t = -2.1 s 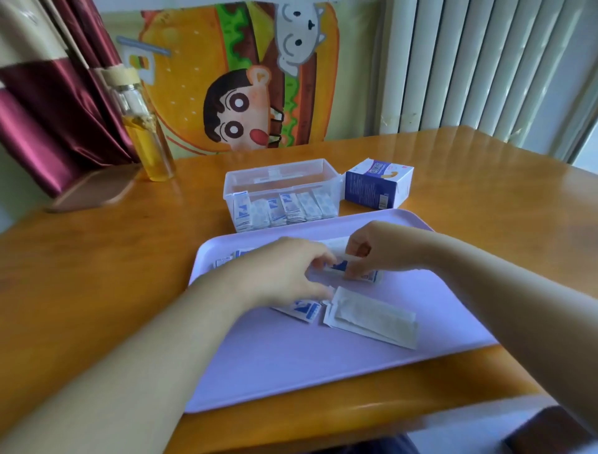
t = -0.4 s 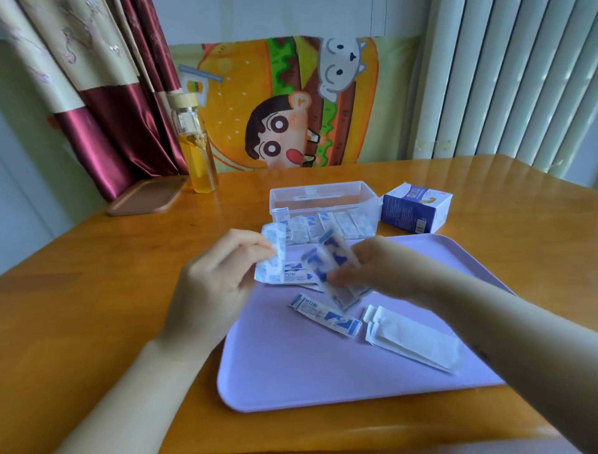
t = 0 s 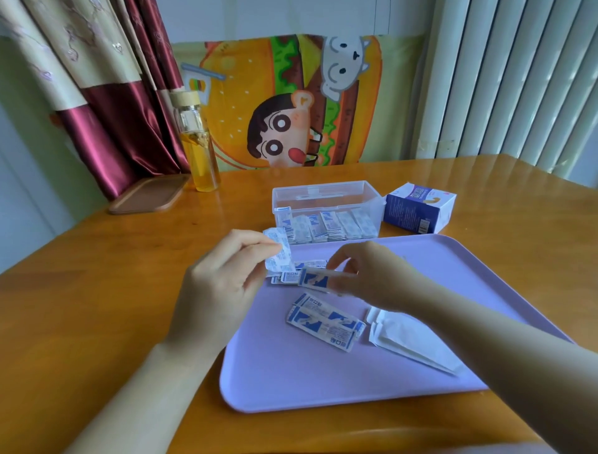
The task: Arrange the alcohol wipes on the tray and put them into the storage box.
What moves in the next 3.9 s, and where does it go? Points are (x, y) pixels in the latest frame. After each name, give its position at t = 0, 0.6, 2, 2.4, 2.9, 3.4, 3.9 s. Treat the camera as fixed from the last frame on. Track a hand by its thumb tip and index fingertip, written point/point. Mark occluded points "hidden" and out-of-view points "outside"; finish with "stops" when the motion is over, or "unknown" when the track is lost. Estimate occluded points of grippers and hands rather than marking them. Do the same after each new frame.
small stack of blue-printed wipes: (292, 274) (292, 274) (328, 261) (308, 264) (306, 262) (310, 259) (304, 148)
pale patterned wipe packet: hidden (372, 258) (446, 273) stops
right hand: (324, 280)/(324, 272) (357, 251)/(356, 245) (327, 272)/(318, 248) (326, 265)/(328, 269) (309, 266)/(300, 247) (316, 253)/(303, 254) (316, 153)/(313, 153)

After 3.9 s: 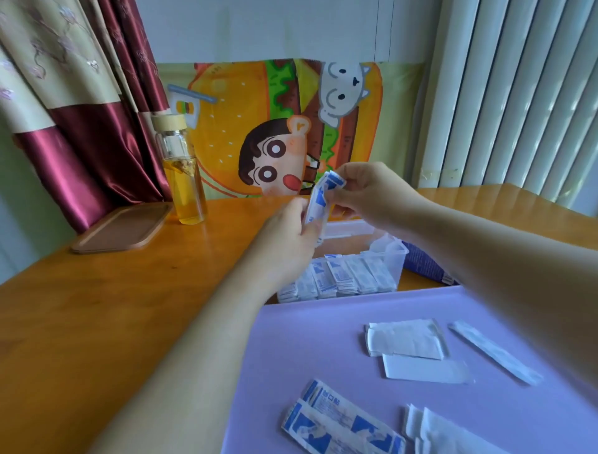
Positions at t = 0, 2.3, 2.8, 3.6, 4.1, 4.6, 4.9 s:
single white wipe packet: (426, 369) (426, 369) (426, 369) (420, 365) (423, 364) (451, 270) (416, 307)
right hand: (326, 193)/(322, 194) (405, 369)/(397, 343) (404, 370)/(397, 342) (420, 368)/(418, 345) (453, 395)/(448, 369) (452, 276)/(468, 282) (438, 309)/(437, 306)

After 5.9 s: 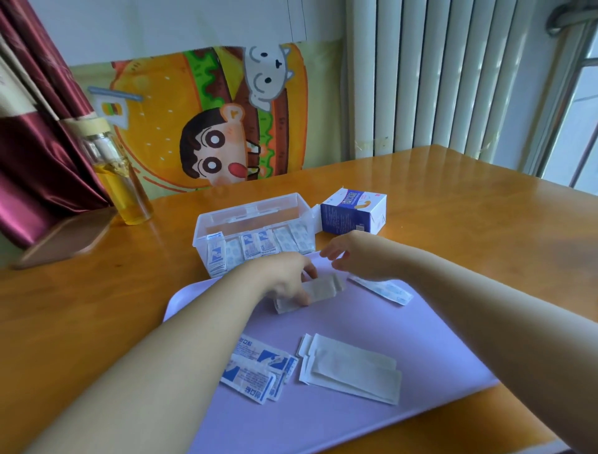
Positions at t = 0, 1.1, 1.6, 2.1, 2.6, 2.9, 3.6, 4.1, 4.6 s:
bunch of white-backed blue wipes: (309, 293) (279, 258) (229, 288) (250, 287) (265, 297) (265, 292) (278, 296) (272, 295) (250, 303)
left hand: (312, 297)/(315, 270) (289, 264)/(311, 258) (253, 265)/(260, 252) (268, 264)/(268, 252) (292, 262)/(295, 258) (291, 260)/(295, 255) (305, 269)/(303, 268) (299, 272)/(297, 271) (255, 289)/(274, 274)
right hand: (331, 259)/(318, 252) (291, 268)/(289, 292) (273, 294)/(296, 301) (305, 276)/(301, 297) (297, 285)/(307, 298) (302, 280)/(305, 295) (302, 264)/(293, 273) (347, 259)/(352, 245) (281, 277)/(281, 279)

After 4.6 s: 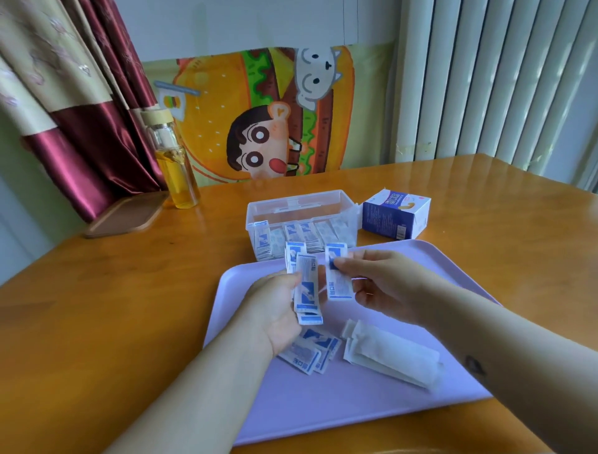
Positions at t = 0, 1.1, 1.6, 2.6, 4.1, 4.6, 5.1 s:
pile of blue-printed wipes: (310, 351) (295, 344) (296, 352) (300, 298) (306, 208) hidden hidden
left hand: (305, 272)/(322, 261) (276, 259)/(284, 242) (279, 346)/(288, 314) (285, 295)/(297, 264) (287, 209)/(295, 220) unknown
right hand: (331, 263)/(331, 265) (272, 333)/(284, 310) (286, 365)/(300, 345) (305, 301)/(298, 290) (313, 214)/(312, 211) unknown

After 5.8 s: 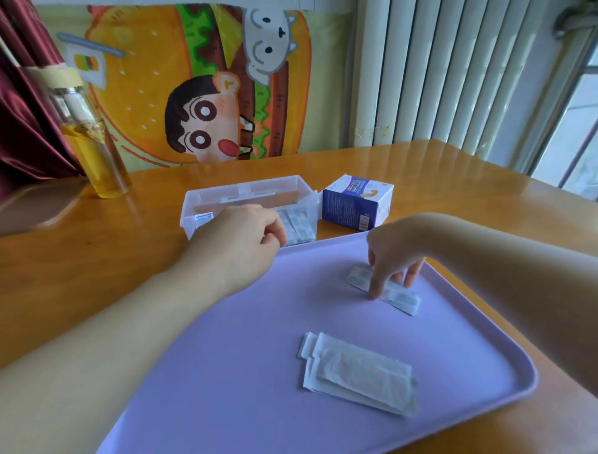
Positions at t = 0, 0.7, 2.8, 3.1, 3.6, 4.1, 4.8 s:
large stack of white wipes: (359, 374) (359, 374) (359, 374) (359, 374) (359, 374) (354, 361) (244, 275)
pale patterned wipe packet: (384, 289) (293, 288) hidden hidden hidden hidden hidden
left hand: (266, 228)/(285, 241) (293, 284)/(293, 282) (259, 226)/(251, 221) (255, 198)/(255, 204) (276, 316)/(273, 307) (284, 322)/(283, 311) (244, 253)/(268, 244)
right hand: (370, 301)/(381, 283) (307, 288)/(307, 273) (284, 212)/(284, 210) (276, 188)/(281, 197) (332, 396)/(348, 330) (339, 405)/(367, 360) (271, 257)/(250, 253)

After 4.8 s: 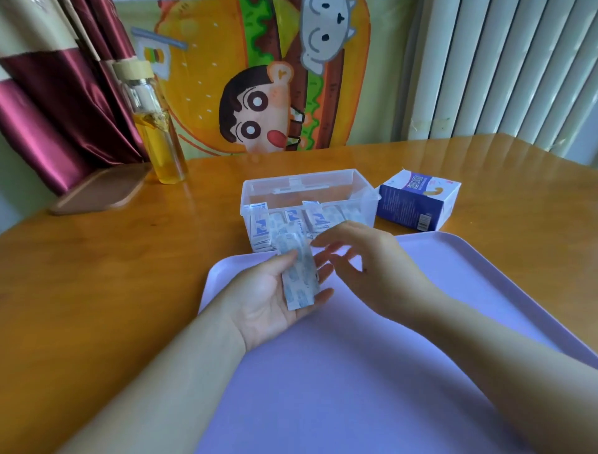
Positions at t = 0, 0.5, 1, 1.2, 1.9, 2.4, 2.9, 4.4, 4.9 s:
large stack of white wipes: (296, 268) (321, 280) (320, 278) (321, 275) (321, 277) (347, 255) (337, 277) (338, 157) (333, 199)
blue-printed wipe packet: hidden hidden hidden hidden (301, 243) (289, 246) (301, 254) (286, 131) (310, 167)
left hand: (303, 246)/(326, 239) (324, 272)/(344, 264) (312, 262)/(334, 259) (319, 267)/(327, 256) (314, 259)/(325, 253) (289, 245)/(304, 240) (317, 274)/(308, 254) (291, 133)/(297, 129) (307, 177)/(321, 173)
right hand: (331, 253)/(311, 246) (318, 267)/(330, 272) (322, 263)/(342, 269) (324, 260)/(331, 266) (325, 261)/(326, 267) (349, 233)/(350, 245) (348, 276)/(355, 274) (339, 155)/(343, 149) (336, 205)/(328, 197)

